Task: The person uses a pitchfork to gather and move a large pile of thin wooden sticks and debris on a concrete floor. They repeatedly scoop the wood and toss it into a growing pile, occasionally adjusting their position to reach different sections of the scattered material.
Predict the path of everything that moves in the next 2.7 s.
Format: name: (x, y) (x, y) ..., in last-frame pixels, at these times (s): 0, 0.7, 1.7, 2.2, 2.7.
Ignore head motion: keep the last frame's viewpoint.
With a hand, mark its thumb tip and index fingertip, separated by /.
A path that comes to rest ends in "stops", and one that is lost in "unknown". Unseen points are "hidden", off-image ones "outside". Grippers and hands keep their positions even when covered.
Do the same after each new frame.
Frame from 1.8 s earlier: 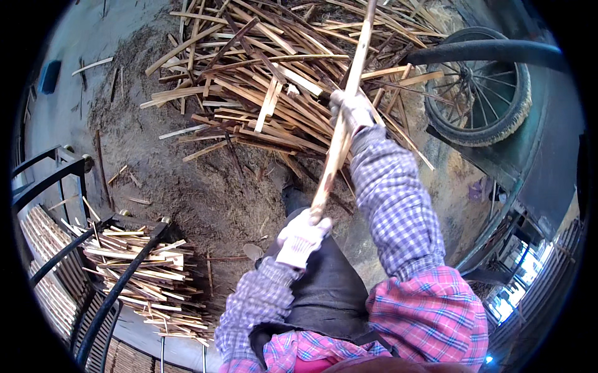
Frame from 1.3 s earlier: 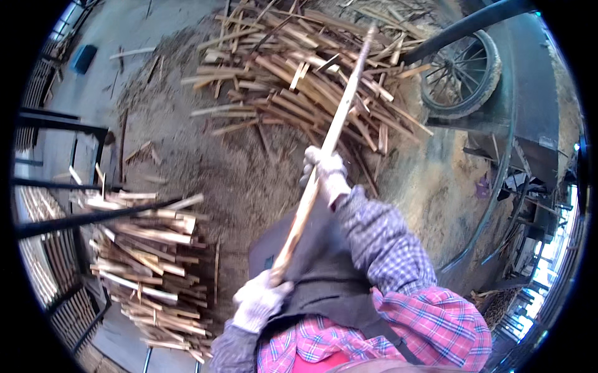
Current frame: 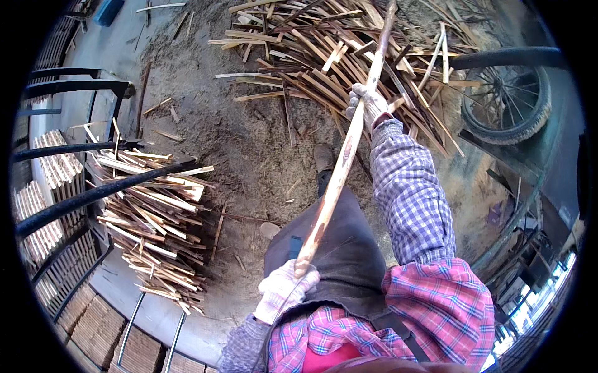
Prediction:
wooden-handled pitchfork: (357, 126) (323, 230) (356, 178) (314, 243) (311, 242)
pile of thin brown wooden sticks: (332, 51) (324, 139) (347, 118) (306, 192) (322, 161)
left hand: (317, 275)/(309, 271) (228, 340)/(222, 335) (299, 306)/(289, 296) (259, 334)/(250, 325) (237, 330)/(232, 328)
right hand: (356, 85)/(355, 89) (274, 265)/(273, 268) (351, 153)/(353, 159) (303, 233)/(304, 236) (274, 275)/(274, 278)

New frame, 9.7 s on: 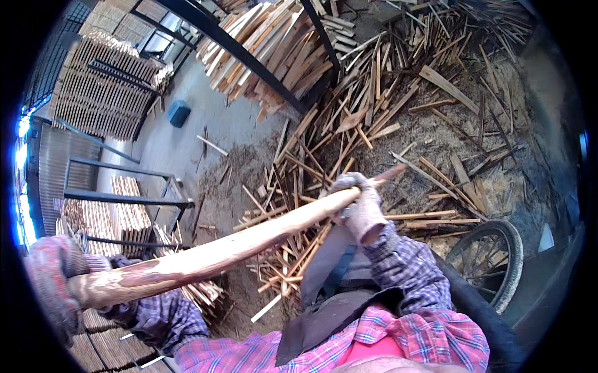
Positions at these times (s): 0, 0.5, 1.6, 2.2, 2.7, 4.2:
wooden-handled pitchfork: (299, 219) (337, 129) (439, 86) (471, 56) (495, 48) (490, 30)
left hand: (47, 237)/(56, 248) (177, 115)/(175, 122) outside outside (453, 11)/(440, 8) (466, 49)/(456, 51)
right hand: (355, 170)/(354, 179) (389, 136)/(386, 137) (453, 117)/(453, 116) (490, 70)/(490, 71) (504, 63)/(503, 64) (485, 16)/(485, 18)

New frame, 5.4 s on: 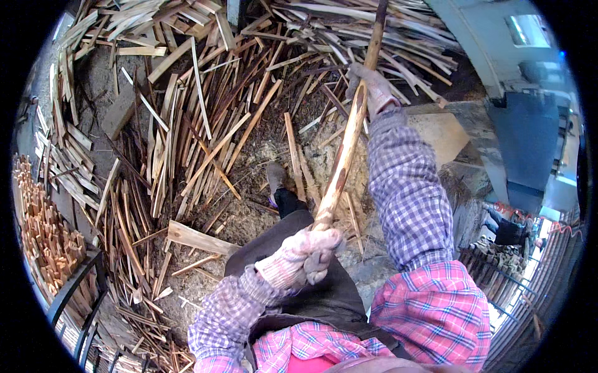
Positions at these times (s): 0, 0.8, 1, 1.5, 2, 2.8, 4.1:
wooden-handled pitchfork: (357, 117) (354, 124) (341, 155) (280, 200) (304, 124) (255, 245) (327, 110)
pile of pale and dark wood strips: (378, 37) (384, 60) (384, 54) (330, 82) (348, 82) (302, 124) (341, 77)
left hand: (331, 232)/(334, 241) (329, 252)/(328, 263) (310, 276)/(314, 282) (227, 349)/(229, 346) (249, 295)/(247, 300) (216, 365)/(211, 363) (291, 288)/(287, 279)
right hand: (355, 65)/(352, 72) (348, 74)/(344, 81) (338, 88)/(336, 95) (269, 178)/(270, 184) (314, 80)/(311, 85) (220, 274)/(225, 268) (323, 83)/(318, 92)

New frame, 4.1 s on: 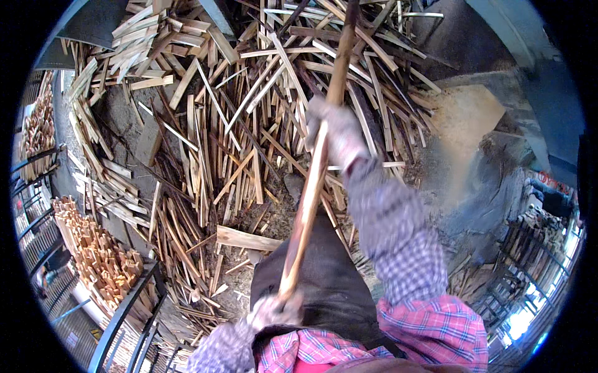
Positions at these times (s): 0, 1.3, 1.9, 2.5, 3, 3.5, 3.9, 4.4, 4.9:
wooden-handled pitchfork: (325, 131) (290, 199) (314, 209) (279, 304) (294, 273) (304, 192) (298, 175) (261, 259) (263, 245)
pile of pale and dark wood strips: (346, 75) (275, 140) (285, 165) (224, 297) (240, 222) (257, 165) (267, 162) (241, 220) (227, 227)
left hand: (307, 301)/(304, 292) (248, 321)/(257, 328) (301, 318)/(301, 319) (261, 372)/(259, 370) (257, 367)/(254, 364) (266, 299)/(265, 298) (278, 239)/(286, 244) (249, 339)/(260, 338) (269, 303)/(277, 305)
right hand: (317, 98)/(315, 108) (303, 118)/(304, 123) (324, 131)/(324, 131) (256, 322)/(262, 315) (259, 309)/(260, 308) (290, 162)/(293, 166) (285, 138)/(286, 144) (250, 254)/(250, 257) (267, 220)/(269, 227)

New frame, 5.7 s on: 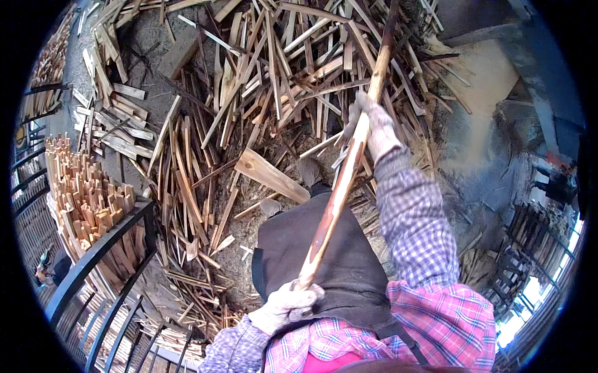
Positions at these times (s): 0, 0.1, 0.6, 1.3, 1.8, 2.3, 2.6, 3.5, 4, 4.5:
wooden-handled pitchfork: (363, 129) (350, 122) (323, 166) (318, 181) (316, 209) (259, 292) (272, 289) (270, 287) (260, 298) (291, 261)
pile of pale and dark wood strips: (327, 65) (322, 62) (284, 113) (286, 135) (293, 157) (251, 245) (270, 268) (263, 242) (227, 292) (261, 236)
left hand: (311, 295)/(317, 292) (308, 292)/(311, 288) (295, 294)/(297, 289) (275, 294)/(277, 295) (285, 299)/(285, 301) (233, 344)/(234, 340) (232, 351)/(233, 347) (233, 344)/(229, 333) (197, 351)/(192, 347) (216, 312)/(214, 308)
right hand: (356, 94)/(352, 107) (354, 77)/(351, 90) (341, 88)/(344, 92) (329, 129)/(330, 133) (334, 136)/(333, 137) (279, 248)/(281, 248) (277, 261)/(277, 261) (287, 247)/(288, 248) (221, 318)/(226, 315) (262, 274)/(267, 270)

